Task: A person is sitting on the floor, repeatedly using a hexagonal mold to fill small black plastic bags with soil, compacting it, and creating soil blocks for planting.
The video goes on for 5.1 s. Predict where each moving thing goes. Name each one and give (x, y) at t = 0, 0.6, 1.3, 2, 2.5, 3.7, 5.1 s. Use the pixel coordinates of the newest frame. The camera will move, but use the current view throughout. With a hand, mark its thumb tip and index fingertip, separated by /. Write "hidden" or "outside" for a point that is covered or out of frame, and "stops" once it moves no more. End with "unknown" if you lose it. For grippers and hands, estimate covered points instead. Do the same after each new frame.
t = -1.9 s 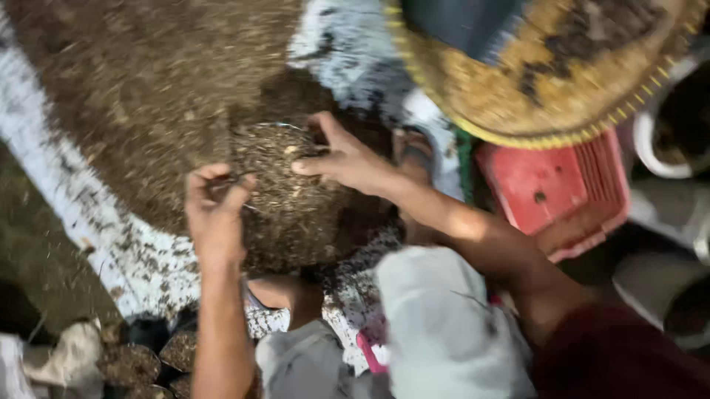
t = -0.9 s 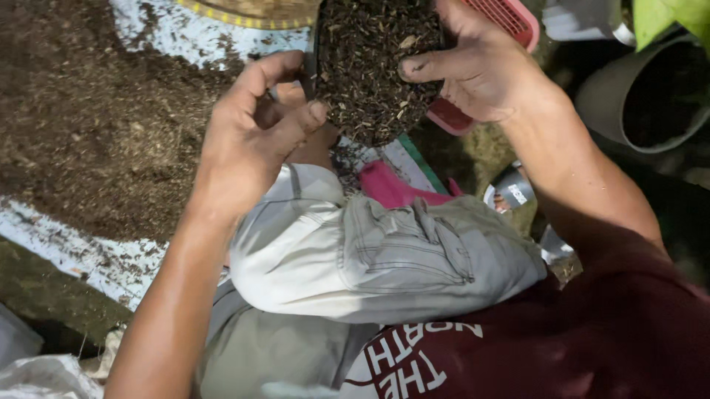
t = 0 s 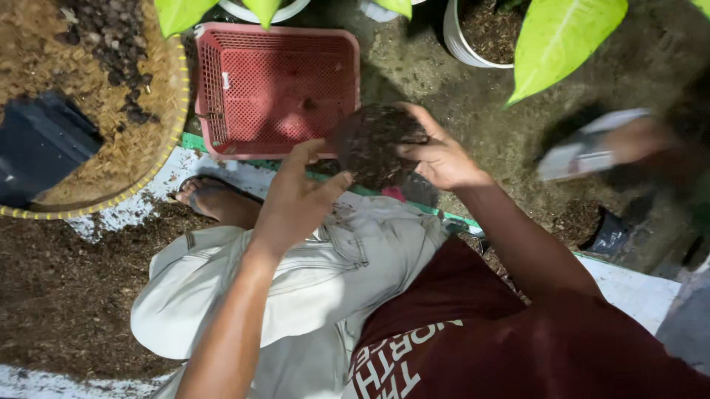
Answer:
soil-filled black plastic bag: (377, 144) (516, 135) (554, 95) (552, 97) hidden hidden hidden
left hand: (351, 177)/(325, 148) (240, 199)/(214, 180) (194, 223)/(177, 219) (208, 228)/(185, 226) (22, 347)/(39, 339) (181, 298)/(182, 291) (38, 198)/(72, 194)
right hand: (395, 157)/(399, 108) (525, 144)/(542, 133) (566, 105)/(574, 122) (544, 127)/(536, 133) (371, 175)/(370, 171) (75, 127)/(74, 120) (84, 196)/(82, 187)

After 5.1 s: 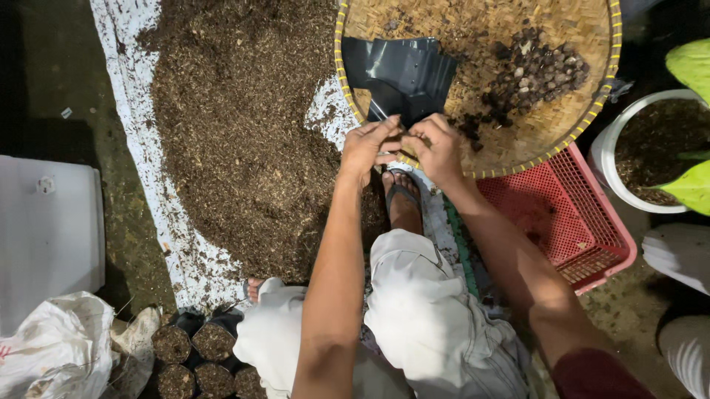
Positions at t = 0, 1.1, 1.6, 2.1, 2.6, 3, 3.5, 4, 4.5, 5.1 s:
empty black plastic bag: (388, 105) hidden hidden hidden (406, 145) (415, 159) (359, 176) (292, 254) (239, 242) (207, 249)
flat folded black plastic bag: hidden hidden hidden hidden (424, 152) (407, 137) (479, 68) (431, 100) stops
small pink plastic stool: hidden (399, 347) (367, 340) (362, 350) stops
left hand: (401, 124)/(396, 131) (439, 389)/(432, 335) (403, 390)/(402, 331) (382, 327)/(388, 319) (414, 163)/(409, 154) (409, 169)/(402, 163) (351, 203)/(343, 213) (289, 253)/(271, 239) (261, 292)/(242, 280) (221, 271)/(212, 285)
right hand: (403, 142)/(411, 139) (406, 217)/(420, 213) (415, 216)/(414, 198) (464, 112)/(477, 101) (414, 188)/(414, 182) (427, 162)/(461, 121) (477, 71)/(481, 61) (264, 241)/(297, 219) (252, 223)/(254, 195) (242, 249)/(245, 227)

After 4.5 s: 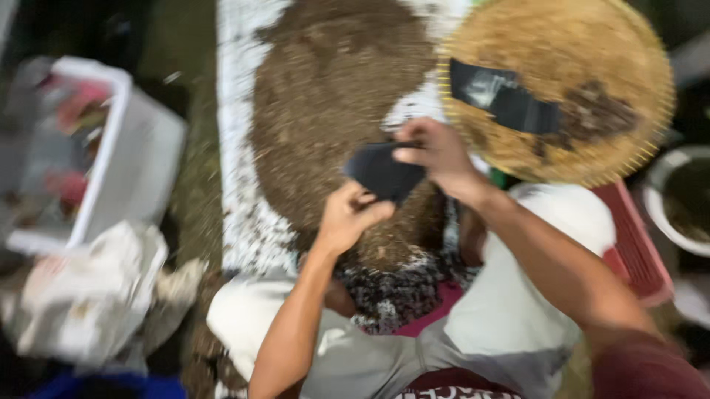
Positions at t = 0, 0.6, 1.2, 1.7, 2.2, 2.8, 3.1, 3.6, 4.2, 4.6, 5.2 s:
empty black plastic bag: (384, 171) (369, 163) (387, 184) (369, 145) (374, 150) (374, 154) (366, 142) (376, 140) (359, 154) (376, 136) (369, 151)
left hand: (392, 215)/(375, 203) (378, 182)/(368, 192) (389, 181)/(376, 178) (336, 158)/(330, 156) (338, 172)/(338, 174) (352, 169)/(335, 162) (331, 163)/(330, 168) (339, 169)/(339, 184) (324, 154)/(324, 164) (349, 160)/(342, 159) (353, 164)/(345, 161)
right hand: (401, 158)/(404, 139) (396, 170)/(398, 157) (395, 182)/(396, 168) (415, 163)/(409, 154) (418, 153)/(417, 148) (414, 150)/(416, 151) (418, 141)/(412, 145) (414, 133)/(426, 150) (404, 160)/(403, 157) (413, 133)/(412, 136) (386, 158)/(388, 158)

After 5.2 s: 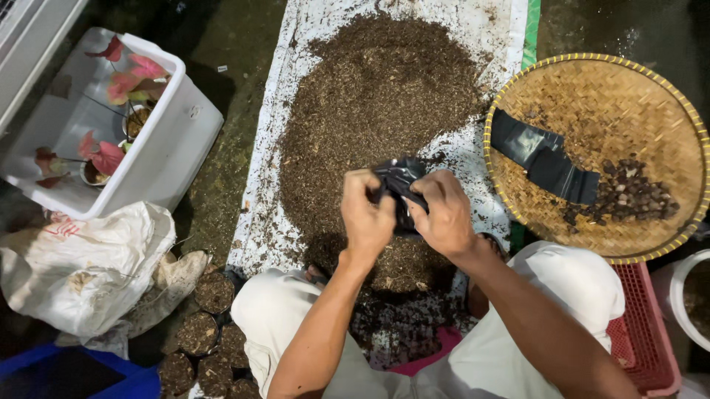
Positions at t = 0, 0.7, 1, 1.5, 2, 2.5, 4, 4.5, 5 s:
empty black plastic bag: (399, 188) (396, 192) (403, 168) (383, 173) (394, 186) (397, 186) (375, 188) (386, 195) (396, 211)
left hand: (382, 198)/(375, 195) (366, 197)/(369, 187) (420, 210)/(415, 198) (393, 212)/(389, 186) (391, 194)/(396, 181) (406, 192)/(402, 199) (343, 181)/(354, 185) (381, 195)/(385, 210) (400, 215)/(405, 224)
right hand: (415, 197)/(418, 199) (418, 198)/(425, 193) (424, 194)/(428, 190) (413, 206)/(408, 199) (414, 200)/(403, 198) (424, 196)/(418, 203) (425, 208)/(416, 208) (408, 213)/(405, 204) (429, 205)/(420, 204)

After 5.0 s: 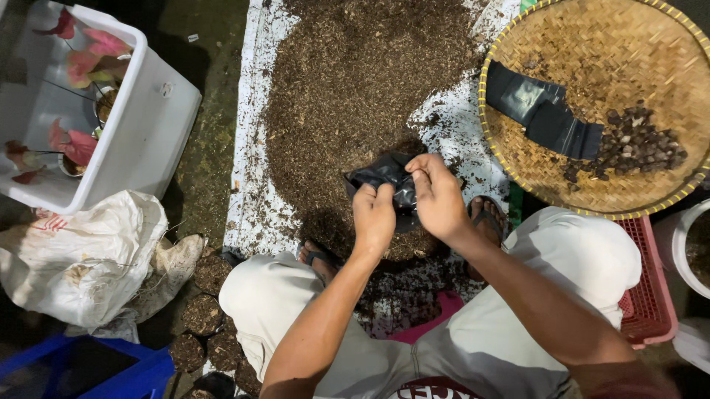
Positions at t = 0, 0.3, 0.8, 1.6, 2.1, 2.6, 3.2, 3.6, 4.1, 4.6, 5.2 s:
empty black plastic bag: (387, 185) (383, 179) (384, 169) (375, 170) (392, 167) (384, 171) (366, 161) (362, 161) (382, 165) (381, 174) (378, 172)
left hand: (392, 188)/(398, 197) (367, 176)/(371, 188) (363, 171)/(377, 170) (369, 171)/(378, 177) (366, 164)/(387, 180) (396, 177)/(390, 177) (351, 166)/(359, 170) (351, 165)/(351, 169) (352, 156)/(372, 177) (357, 164)/(370, 183) (360, 168)/(370, 175)
right hand: (421, 176)/(412, 176) (410, 184)/(406, 180) (405, 182)/(409, 176) (400, 207)/(406, 200) (407, 193)/(402, 197) (407, 189)/(403, 193) (397, 192)/(419, 182) (415, 189)/(407, 184) (410, 189)/(402, 176) (417, 172)/(415, 170) (419, 195)/(404, 196)

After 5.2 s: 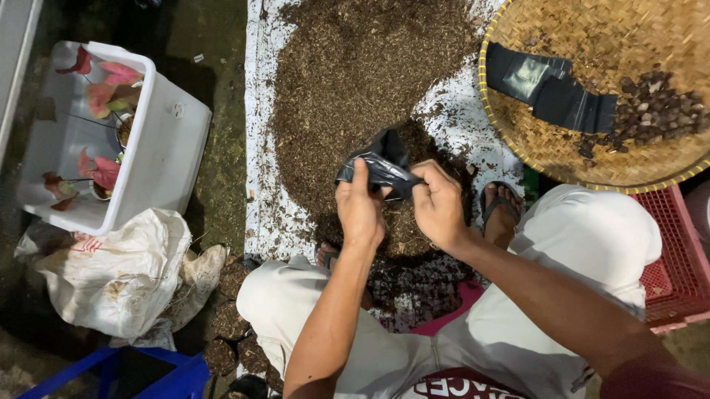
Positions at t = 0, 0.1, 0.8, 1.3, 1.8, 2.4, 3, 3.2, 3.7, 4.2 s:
empty black plastic bag: (379, 166) (375, 166) (386, 159) (397, 172) (381, 154) (391, 154) (378, 153) (388, 162) (373, 160) (370, 168)
left hand: (361, 164)/(373, 169) (349, 163)/(361, 165) (388, 182)/(379, 166) (409, 202)/(395, 178) (382, 181)/(368, 157) (371, 167)/(380, 162) (361, 163)/(371, 170) (379, 166)/(387, 176) (363, 170)/(370, 171) (342, 167)/(350, 166)
right hand: (423, 185)/(407, 187) (417, 190)/(403, 196) (398, 182)/(410, 185) (423, 156)/(427, 185) (411, 177)/(413, 186) (412, 181)/(405, 182) (415, 172)/(414, 164) (411, 168)/(408, 166) (393, 196)/(414, 184) (410, 193)/(404, 187)

